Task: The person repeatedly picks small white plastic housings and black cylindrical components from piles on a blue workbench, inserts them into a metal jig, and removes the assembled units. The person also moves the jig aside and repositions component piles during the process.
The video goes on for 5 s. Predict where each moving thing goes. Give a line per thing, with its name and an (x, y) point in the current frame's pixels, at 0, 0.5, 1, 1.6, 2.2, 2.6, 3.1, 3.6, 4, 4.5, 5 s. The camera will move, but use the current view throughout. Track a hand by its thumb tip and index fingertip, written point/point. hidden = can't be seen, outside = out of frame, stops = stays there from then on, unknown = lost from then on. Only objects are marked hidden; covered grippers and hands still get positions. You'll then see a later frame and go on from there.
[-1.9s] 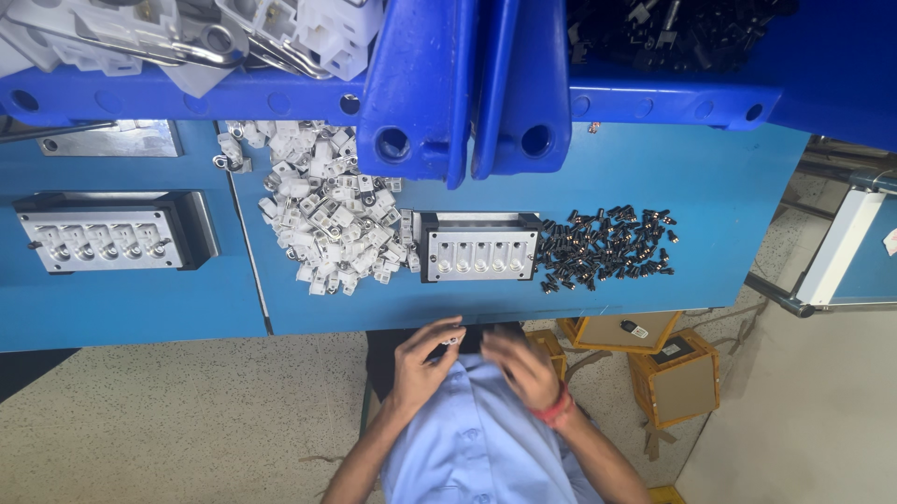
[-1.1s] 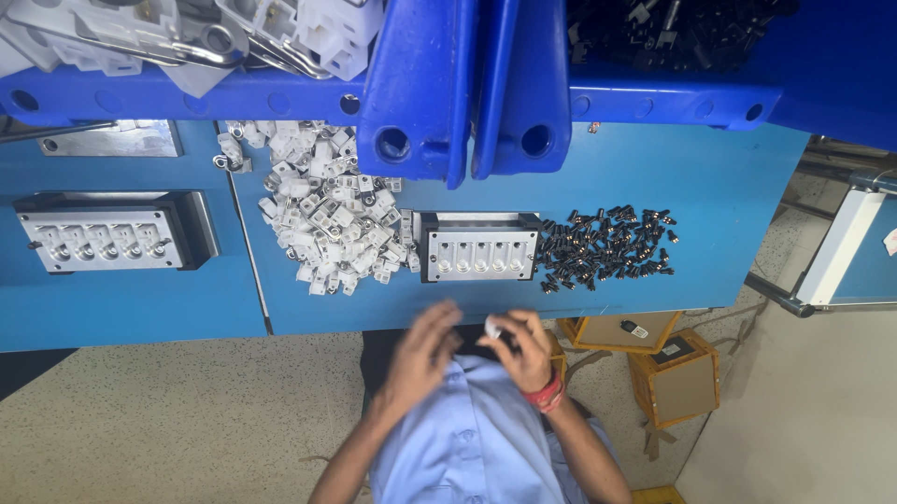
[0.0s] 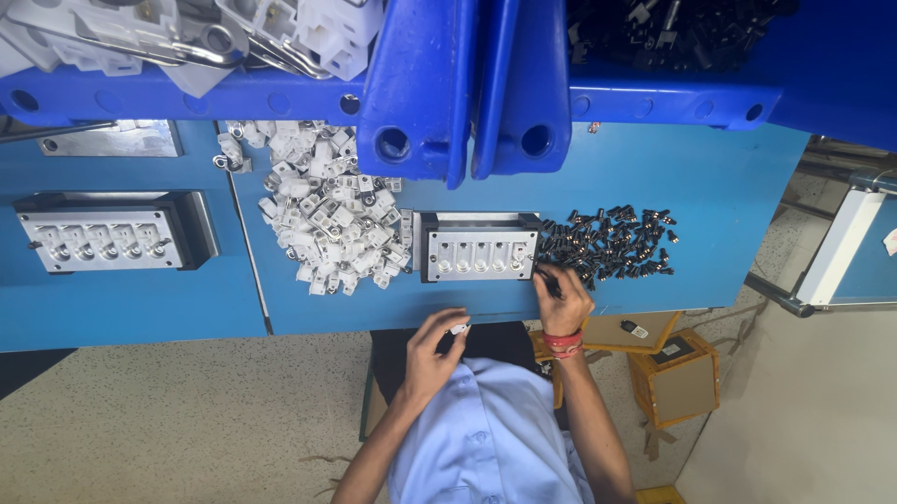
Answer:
white plastic housing: (458, 329) (464, 337) (451, 332) (475, 328) (500, 253) stops
white plastic housing: (381, 280) (381, 280) (381, 280) (381, 280) (388, 293) (439, 315) (456, 320) (442, 336) (454, 335) (483, 320) (482, 253)
left hand: (462, 333)/(462, 316) (458, 344)/(464, 323) (454, 338)/(459, 313) (463, 353)/(460, 309) (392, 305)/(388, 301) (438, 329)/(427, 304) (456, 329)/(455, 309) (447, 340)/(452, 317) (458, 341)/(461, 320) (426, 347)/(432, 308) (390, 301)/(384, 289)
right hand: (534, 274)/(544, 267) (461, 349)/(472, 336) (484, 397)/(479, 382) (472, 338)/(482, 310) (539, 279)/(552, 260) (527, 281)/(539, 267) (501, 322)/(502, 313) (476, 336)/(473, 325) (481, 383)/(475, 370) (479, 330)/(488, 307) (538, 287)/(546, 270)

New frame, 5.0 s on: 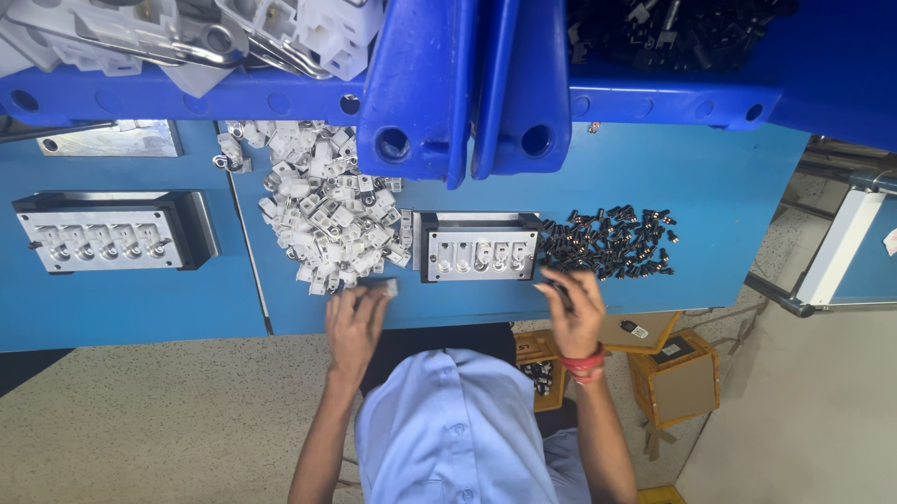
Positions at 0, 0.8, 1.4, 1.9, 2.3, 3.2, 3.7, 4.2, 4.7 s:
white plastic housing: (390, 287) (472, 320) (446, 331) (457, 322) (476, 283) (463, 253) stops
white plastic housing: hidden hidden hidden hidden hidden hidden (450, 288) (459, 345) (456, 327)
thin metal tweezers: hidden hidden (478, 358) hidden hidden hidden hidden hidden (482, 336)
left hand: (390, 302)/(383, 290) (475, 329)/(474, 307) (447, 337)/(457, 314) (467, 346)/(471, 311) (403, 281)/(407, 260) (461, 277)/(453, 250) (455, 291)/(454, 272) (453, 353)/(462, 329) (459, 333)/(465, 311)
right hand: (538, 288)/(545, 270) (508, 348)/(511, 342) (491, 381)/(484, 374) (484, 366)/(484, 344) (462, 297)/(476, 270) (548, 295)/(560, 288) (500, 340)/(509, 325) (452, 353)/(474, 339) (498, 362)/(493, 355)

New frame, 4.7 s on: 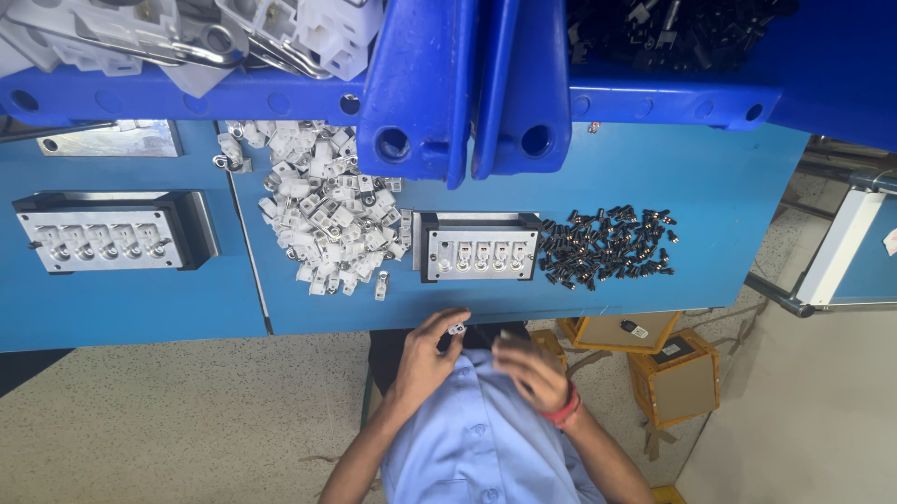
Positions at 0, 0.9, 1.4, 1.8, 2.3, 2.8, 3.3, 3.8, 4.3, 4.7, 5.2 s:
metal five-slot jig plate: (481, 256) (481, 256) (481, 256) (384, 299) (19, 255) stops
white plastic housing: (457, 329) (448, 255) (446, 255) hidden hidden hidden hidden hidden hidden hidden hidden
thin metal tweezers: (484, 337) (492, 328) (529, 329) (528, 316) (447, 334) (438, 346) (535, 278) hidden hidden hidden hidden
left hand: (460, 335)/(467, 312) (449, 276)/(438, 239) (477, 300)/(474, 279) (384, 312)/(376, 304) outside/(17, 251) (346, 324)/(351, 317) (455, 307)/(458, 289) (785, 33)/outside outside (465, 276)/(481, 310) (480, 330)/(493, 320)
right hand: (499, 364)/(494, 356) (499, 352)/(502, 352) (521, 343)/(529, 338) (535, 340)/(539, 337) (449, 354)/(448, 349) (442, 351)/(438, 328) (538, 285)/(542, 274) (562, 249)/(569, 236) (542, 186)/(547, 172) (552, 176)/(557, 172) (539, 127)/(547, 138)

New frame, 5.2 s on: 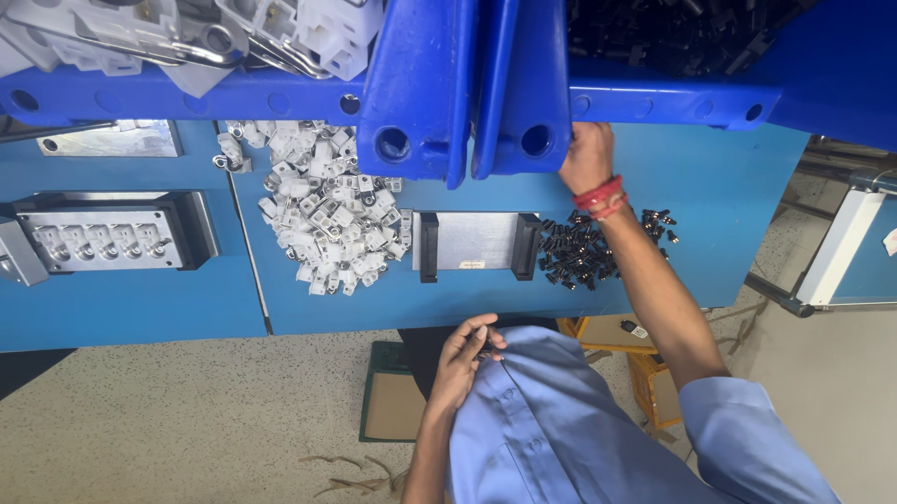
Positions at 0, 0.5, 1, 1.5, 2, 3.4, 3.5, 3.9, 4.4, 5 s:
thin metal tweezers: hidden hidden (485, 363) hidden hidden hidden (510, 310) (505, 330) (499, 356) hidden
black cylindrical component: hidden hidden hidden hidden hidden hidden hidden hidden (476, 334) (505, 295)
left hand: (480, 329)/(494, 318) (483, 334)/(490, 322) (474, 347)/(475, 345) (483, 321)/(485, 311) (464, 334)/(470, 327) (470, 306)/(470, 295) (455, 296)/(462, 291) (457, 317)/(463, 301) (478, 346)/(484, 336) (464, 312)/(471, 292)
right hand: (539, 126)/(548, 137) (529, 254)/(522, 252) (485, 350)/(482, 340) (507, 305)/(518, 288) (539, 117)/(548, 122) (488, 315)/(492, 296) (506, 300)/(504, 289) (542, 122)/(547, 122) (483, 349)/(485, 340) (512, 301)/(520, 289)

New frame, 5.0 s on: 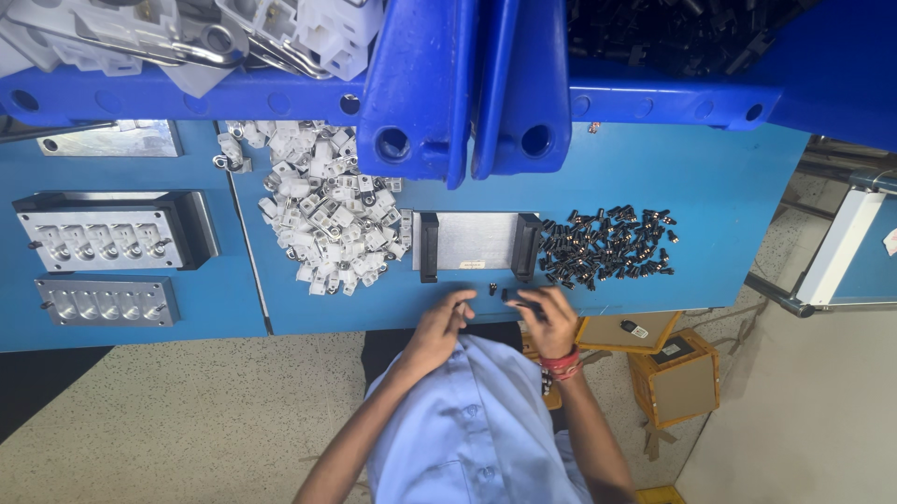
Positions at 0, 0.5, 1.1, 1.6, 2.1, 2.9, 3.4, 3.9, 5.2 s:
thin metal tweezers: hidden hidden (513, 360) hidden hidden (519, 320) hidden hidden hidden
black cylindrical component: hidden hidden (496, 336) (515, 292) stops
left hand: (464, 311)/(472, 291) (456, 311)/(461, 292) (495, 345)/(497, 336) (472, 315)/(485, 309) (464, 312)/(470, 296) (479, 327)/(488, 319) (513, 357)/(502, 353) (466, 316)/(467, 307) (442, 341)/(451, 330)
right hand: (513, 300)/(521, 288) (519, 159)/(532, 142) (500, 342)/(502, 338) (522, 302)/(538, 286) (547, 154)/(541, 138) (510, 306)/(516, 306) (512, 362)/(514, 346) (534, 191)/(542, 176) (542, 196)/(541, 184)

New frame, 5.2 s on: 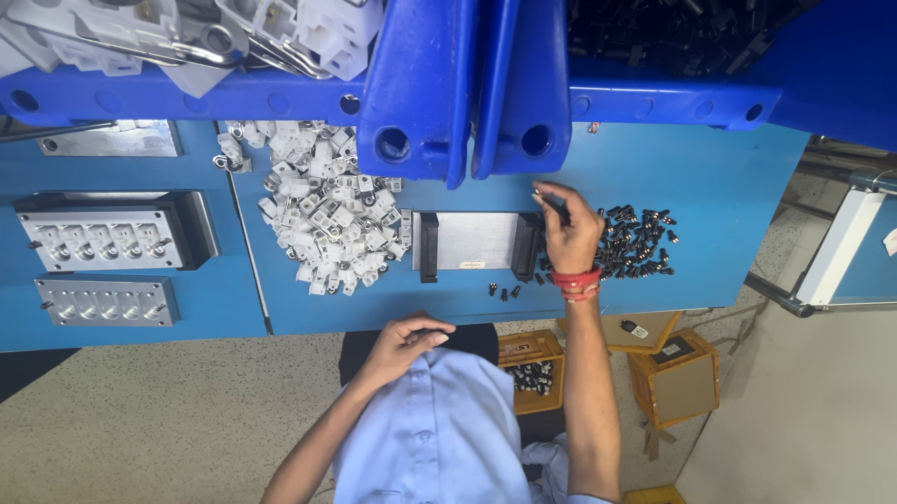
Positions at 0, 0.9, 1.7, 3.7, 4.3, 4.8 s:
left hand: (443, 339)/(452, 329) (502, 366)/(499, 355) (448, 321)/(456, 303) outside (457, 275)/(476, 261) (475, 329)/(478, 321)
right hand: (543, 194)/(542, 182) (504, 359)/(509, 348) (489, 170)/(493, 162) (551, 198)/(554, 187) (524, 250)/(524, 245) (491, 339)/(494, 326)

